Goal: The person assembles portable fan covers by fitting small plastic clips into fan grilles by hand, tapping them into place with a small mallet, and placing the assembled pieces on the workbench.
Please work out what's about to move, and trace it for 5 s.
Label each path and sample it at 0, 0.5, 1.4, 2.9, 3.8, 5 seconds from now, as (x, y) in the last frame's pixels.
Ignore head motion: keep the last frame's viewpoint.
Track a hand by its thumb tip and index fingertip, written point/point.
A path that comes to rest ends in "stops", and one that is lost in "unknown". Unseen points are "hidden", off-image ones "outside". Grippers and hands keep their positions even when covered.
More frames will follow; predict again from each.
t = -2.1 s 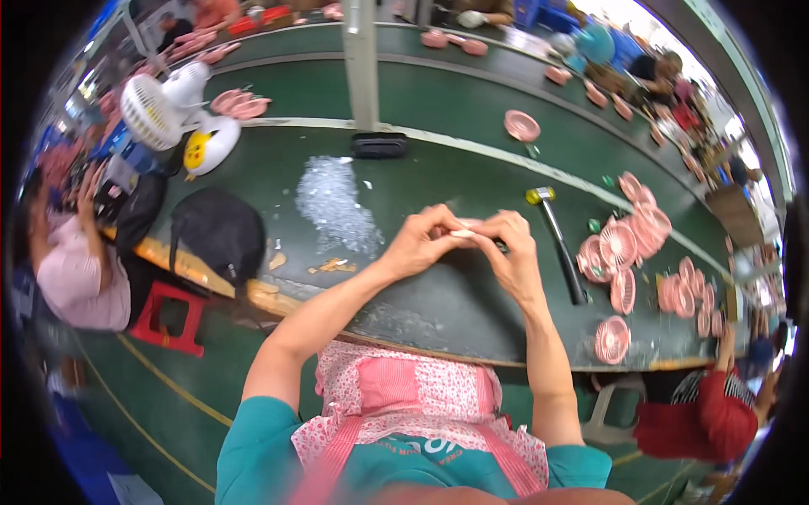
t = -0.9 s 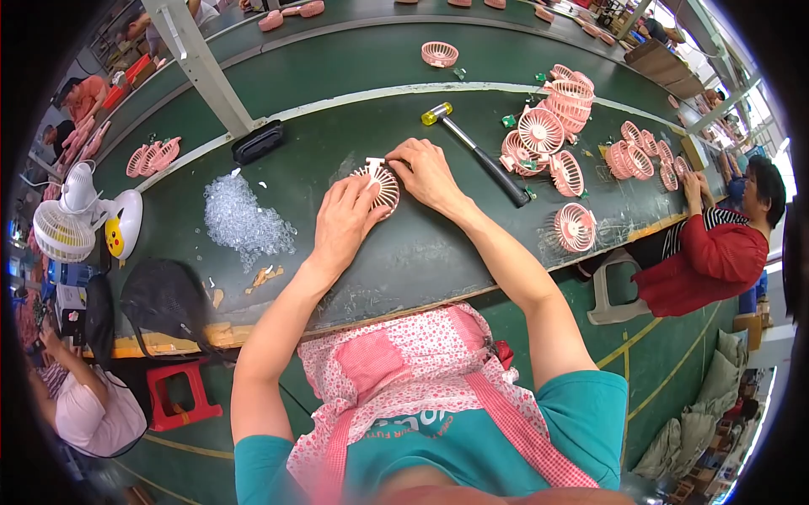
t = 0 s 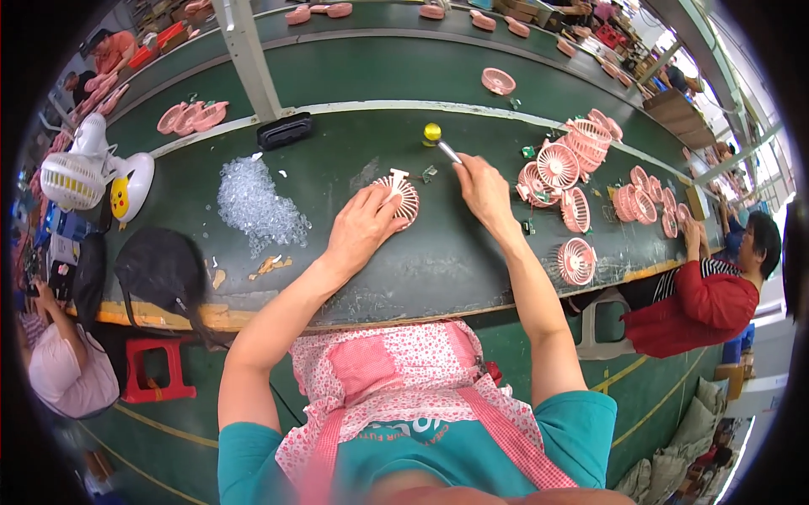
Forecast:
yellow-headed mallet with black handle: (460, 162) (479, 183) stops
pink fan grille: (393, 202) (388, 209) (380, 212) (379, 218) (380, 190) (433, 92)
pink fan grille: (210, 116) (210, 116) (210, 116) (210, 116) (210, 116) (395, 88)
left hand: (401, 224)/(400, 198) (296, 178)/(294, 170) (350, 175)/(357, 173) (380, 187)/(379, 179) (376, 199)/(376, 188) (389, 181)/(381, 162)
right hand: (456, 169)/(456, 158) (410, 181)/(411, 178) (391, 183)/(392, 173) (395, 185)/(395, 178) (392, 195)/(393, 184) (404, 96)/(404, 91)

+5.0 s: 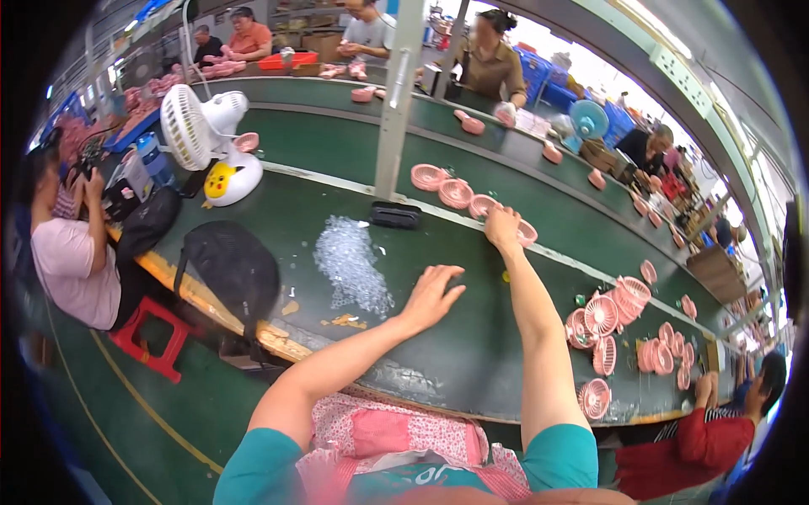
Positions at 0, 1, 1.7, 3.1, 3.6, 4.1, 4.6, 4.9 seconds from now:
yellow-headed mallet with black handle: (508, 279) (508, 279) (508, 279) (508, 279) (508, 279) (530, 295) (521, 299) (539, 310)
pink fan grille: (483, 207) (533, 191) (439, 281) (454, 288) (458, 301) stops
left hand: (460, 289)/(459, 271) (461, 299)/(457, 258) (446, 310)/(461, 286) (456, 300)/(453, 295) (459, 315)/(464, 298) (459, 320)/(465, 303) (441, 287)/(442, 276) (370, 245)/(368, 242)
right hand: (487, 216)/(488, 211) (533, 200)/(534, 200) (467, 312)/(469, 284) (471, 299)/(464, 296) (482, 291)/(484, 289) (527, 294)/(531, 284) (515, 297)/(518, 286) (485, 296)/(485, 284)

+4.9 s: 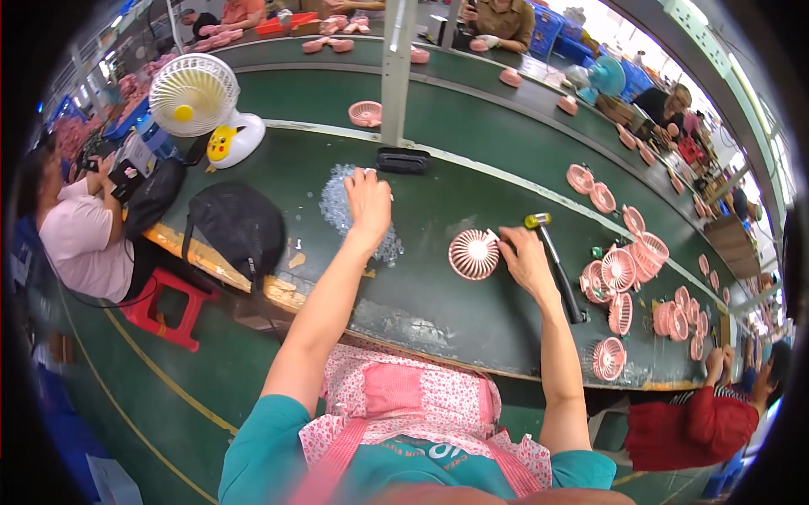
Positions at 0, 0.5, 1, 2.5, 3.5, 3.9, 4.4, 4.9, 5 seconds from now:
pink fan grille: (474, 254) (464, 254) (467, 259) (500, 239) (609, 191) stops
pink fan grille: (365, 114) (365, 114) (365, 114) (365, 114) (365, 114) (502, 133) (481, 198) (472, 210) (471, 213)
left hand: (385, 192)/(383, 189) (447, 210)/(452, 205) (461, 227)/(467, 219) (458, 234)/(460, 225) (471, 237)/(468, 213) (473, 237)/(474, 211) (465, 240)/(478, 228) (466, 235)/(464, 227) (465, 236)/(465, 228)
right hand: (504, 246)/(504, 234) (485, 235)/(487, 227) (483, 238)/(485, 231) (482, 243)/(486, 238) (511, 168)/(518, 150) (495, 157)/(504, 156) (477, 252)/(479, 225) (477, 245)/(479, 238) (479, 245)/(481, 240)

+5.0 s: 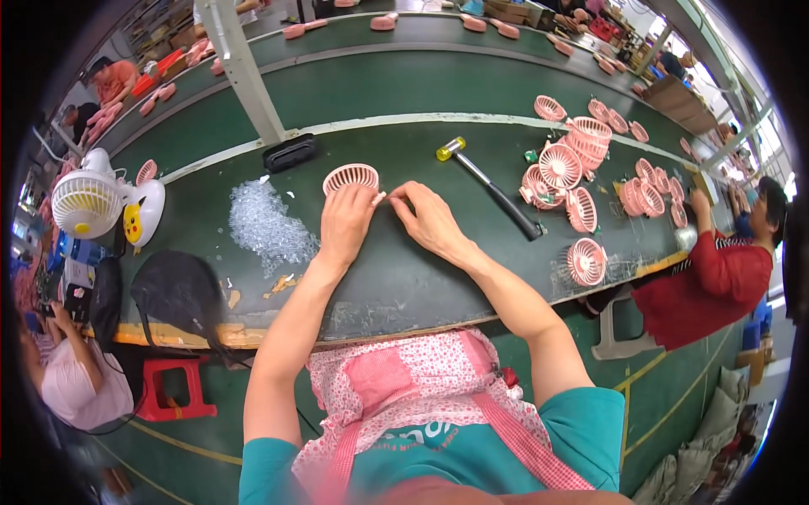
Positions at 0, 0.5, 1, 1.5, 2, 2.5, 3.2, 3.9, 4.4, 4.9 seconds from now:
yellow-headed mallet with black handle: (492, 187) (492, 187) (492, 187) (501, 186) (461, 175) (480, 186) stops
pink fan grille: (351, 184) (376, 184) (412, 199) (407, 209) (373, 219) (368, 222) (372, 223) (386, 220) (382, 223) (390, 207)
left hand: (378, 201)/(373, 194) (381, 204)/(375, 202) (392, 209)/(381, 185) (404, 229)/(401, 205) (394, 221)/(389, 202) (279, 195)/(279, 194) (343, 185)/(350, 181) (364, 196)/(366, 182) (363, 195)/(366, 186) (370, 201)/(367, 192)
right hand: (395, 204)/(397, 197) (395, 197)/(390, 192) (415, 176)/(415, 175) (482, 181)/(483, 167) (454, 178)/(453, 165) (413, 186)/(411, 181) (390, 192)/(388, 182) (390, 191)/(389, 180) (389, 194)/(388, 186) (392, 203)/(395, 194)

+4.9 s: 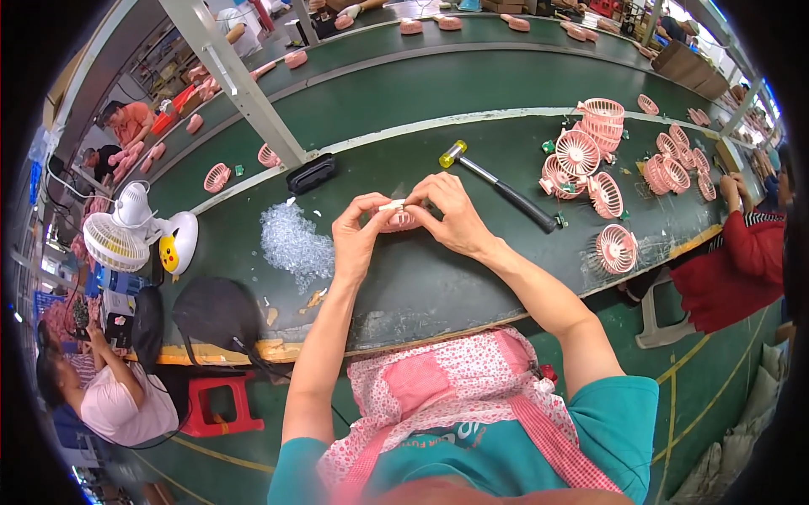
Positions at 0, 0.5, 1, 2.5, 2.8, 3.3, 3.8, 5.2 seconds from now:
pink fan grille: (397, 217) (396, 208) (400, 200) (390, 214) (400, 223) (396, 211) (402, 213) (511, 85)
pink fan grille: (269, 154) (269, 154) (269, 154) (269, 154) (269, 154) (269, 154) (269, 154) (410, 110)
pink fan grille: (216, 177) (216, 177) (216, 177) (216, 177) (216, 177) (216, 177) (216, 177) (357, 119)
left hand: (391, 212)/(387, 203) (394, 214)/(390, 205) (404, 216)/(399, 207) (391, 211)/(390, 205) (394, 213)/(393, 204) (392, 211)/(390, 204) (397, 220)/(393, 213) (432, 231)/(418, 195)
right hand: (411, 211)/(414, 202) (409, 212)/(411, 204) (413, 214)/(415, 208) (411, 209)/(413, 201) (411, 210)/(413, 203) (412, 207)/(413, 195) (409, 218)/(410, 211) (393, 122)/(384, 109)

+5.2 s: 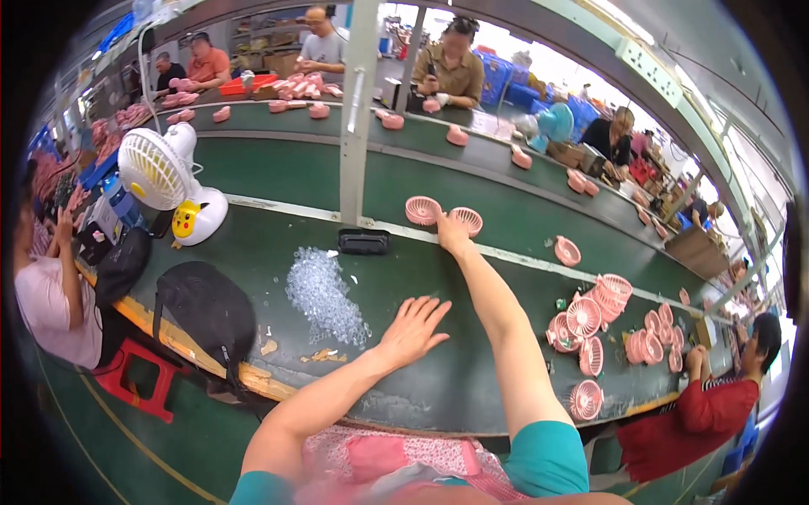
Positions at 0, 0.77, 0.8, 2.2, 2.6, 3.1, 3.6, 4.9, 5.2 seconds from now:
pink fan grille: (464, 222) (567, 289) (563, 287) (433, 300) (452, 312) (453, 325) (448, 320) (442, 325) (442, 325)
pink fan grille: (423, 210) (535, 276) (533, 273) (549, 291) stops
left hand: (446, 337)/(449, 302) (444, 333)/(451, 300) (441, 332)/(448, 298) (431, 317)/(429, 313) (439, 325)/(434, 319) (436, 329)/(431, 320) (441, 338)/(445, 317) (410, 296)/(413, 283) (345, 282)/(346, 278)
right hand: (442, 224)/(440, 209) (550, 284)/(552, 275) (548, 283)/(550, 275) (441, 321)/(440, 312) (451, 323)/(442, 316) (446, 333)/(448, 327) (461, 308)/(465, 306) (502, 303)/(504, 288) (465, 304)/(464, 302)

